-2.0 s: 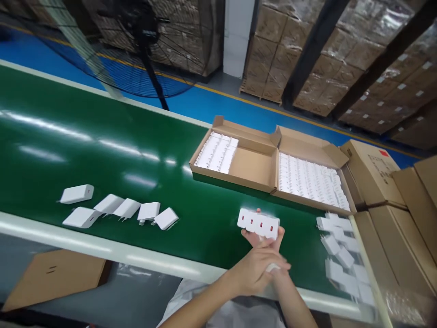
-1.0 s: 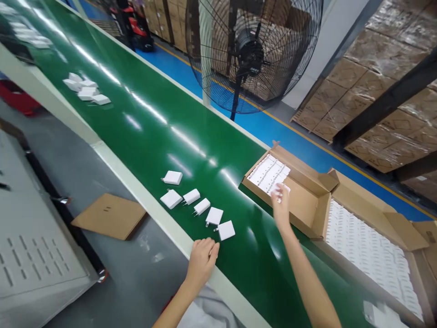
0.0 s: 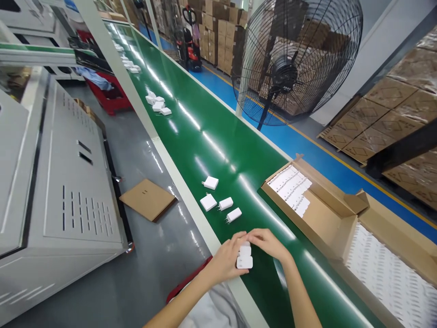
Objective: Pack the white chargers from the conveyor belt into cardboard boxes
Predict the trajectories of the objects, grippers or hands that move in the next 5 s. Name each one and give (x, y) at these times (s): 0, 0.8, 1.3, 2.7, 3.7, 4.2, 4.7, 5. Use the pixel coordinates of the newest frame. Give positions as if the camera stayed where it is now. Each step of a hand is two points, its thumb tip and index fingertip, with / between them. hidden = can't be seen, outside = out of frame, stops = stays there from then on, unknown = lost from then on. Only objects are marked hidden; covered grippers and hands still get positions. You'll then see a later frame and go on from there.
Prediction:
white wiping cloth: hidden hidden hidden outside (224, 251) hidden hidden hidden
white charger: (245, 250) (244, 250) (283, 273) hidden (377, 280) hidden hidden hidden
white charger: (244, 262) (243, 261) (282, 280) hidden (388, 300) hidden hidden hidden
white charger: (234, 215) (246, 240) (282, 261) hidden (359, 266) hidden hidden hidden
white charger: (225, 203) (247, 230) (285, 253) hidden (354, 252) hidden hidden hidden
white charger: (208, 202) (208, 202) (208, 202) (208, 202) (208, 202) (208, 202) (208, 202) (269, 294)
left hand: (245, 273)/(249, 239) (245, 273)/(243, 226) (276, 294)/(283, 249) outside (224, 247)/(229, 248) unknown
right hand: (250, 235)/(245, 238) (252, 231)/(247, 222) (271, 286)/(280, 243) unknown

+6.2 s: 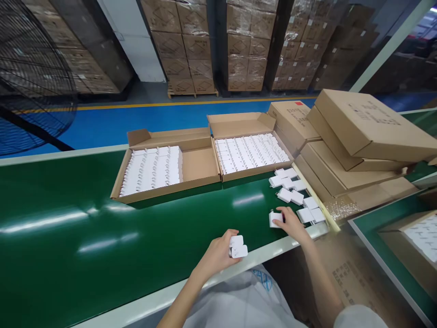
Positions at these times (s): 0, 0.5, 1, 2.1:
white charger: (239, 251) (250, 247) (256, 243) (193, 254)
white charger: (236, 241) (246, 237) (254, 233) (195, 244)
white charger: (276, 219) (253, 223) (253, 225) (199, 234)
white charger: (285, 195) (285, 195) (284, 194) (199, 225)
left hand: (237, 258)/(238, 237) (248, 255)/(244, 217) (252, 248)/(251, 221) (211, 255)/(192, 227)
right hand: (276, 219)/(277, 213) (253, 222)/(252, 219) (279, 200)/(277, 191) (197, 217)/(195, 219)

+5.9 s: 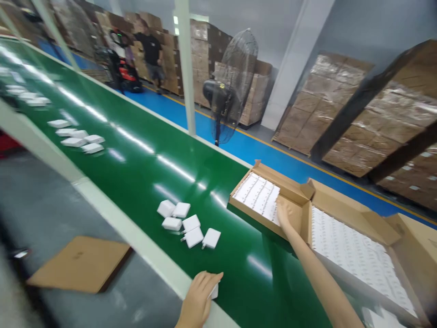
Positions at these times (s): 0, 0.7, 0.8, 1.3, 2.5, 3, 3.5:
white wiping cloth: (214, 291) hidden hidden hidden hidden hidden (233, 296)
white charger: (193, 237) (215, 264) (225, 278) (234, 310) (255, 327) (251, 326) outside
white charger: (212, 238) (239, 273) (244, 275) (255, 320) (252, 308) (253, 309) (300, 317)
white charger: (191, 223) (191, 223) (191, 223) (191, 223) hidden (250, 289) (286, 297)
white charger: (172, 223) (172, 223) (172, 223) (172, 223) (172, 223) (251, 266) (275, 278)
left hand: (207, 291)/(222, 280) (205, 258)/(204, 244) (212, 264)/(211, 251) (231, 300)/(222, 263) outside/(256, 277) (246, 327)/(243, 264) (265, 325)/(264, 270)
right hand: (276, 201)/(277, 196) (232, 268)/(229, 249) (230, 263)/(228, 243) (234, 295)/(227, 275) (230, 256)/(231, 248) (255, 268)/(250, 258) (272, 281)/(270, 253)

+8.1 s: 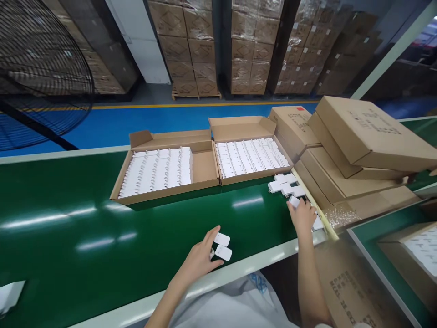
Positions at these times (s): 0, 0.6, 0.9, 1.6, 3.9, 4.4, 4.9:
white charger: (223, 252) (228, 252) (232, 247) (217, 249) hidden hidden (221, 198)
white charger: (222, 240) (226, 242) (231, 238) (216, 239) hidden hidden (215, 198)
white charger: (294, 202) (233, 229) (230, 222) (209, 231) hidden hidden (175, 208)
white charger: hidden (283, 190) (283, 190) (241, 200) hidden hidden (151, 214)
left hand: (218, 260)/(220, 229) (228, 255)/(226, 229) (231, 252)/(224, 216) (214, 255)/(211, 222) (226, 238)/(230, 217) unknown
right hand: (288, 200)/(296, 197) (230, 221)/(233, 226) (226, 229)/(219, 218) (240, 205)/(240, 198) (220, 243)/(206, 238) unknown

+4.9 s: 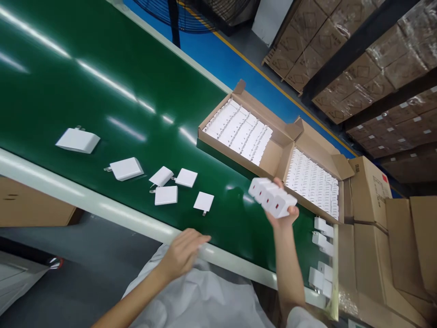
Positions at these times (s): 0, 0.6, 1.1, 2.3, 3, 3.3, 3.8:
white charger: (283, 206) (306, 191) hidden hidden hidden hidden hidden
white charger: (274, 200) (296, 184) hidden hidden hidden hidden hidden
white charger: (266, 193) (286, 178) hidden hidden hidden hidden hidden
white charger: (257, 188) (276, 171) hidden hidden hidden hidden hidden
white charger: (203, 201) (203, 201) (203, 201) (246, 235) (256, 245) (261, 251) (247, 240)
white charger: (166, 195) (166, 195) (166, 195) (215, 222) (251, 265) (266, 270) (257, 255)
white charger: (186, 178) (186, 178) (186, 178) (186, 178) (186, 178) (186, 178) (263, 227)
left hand: (198, 244)/(213, 238) (186, 237)/(198, 233) (187, 237)/(198, 233) (208, 224)/(209, 209) (243, 244)/(239, 235) (247, 265)/(252, 230) (235, 252)/(242, 221)
right hand: (292, 202)/(274, 178) (289, 164)/(281, 158) unknown

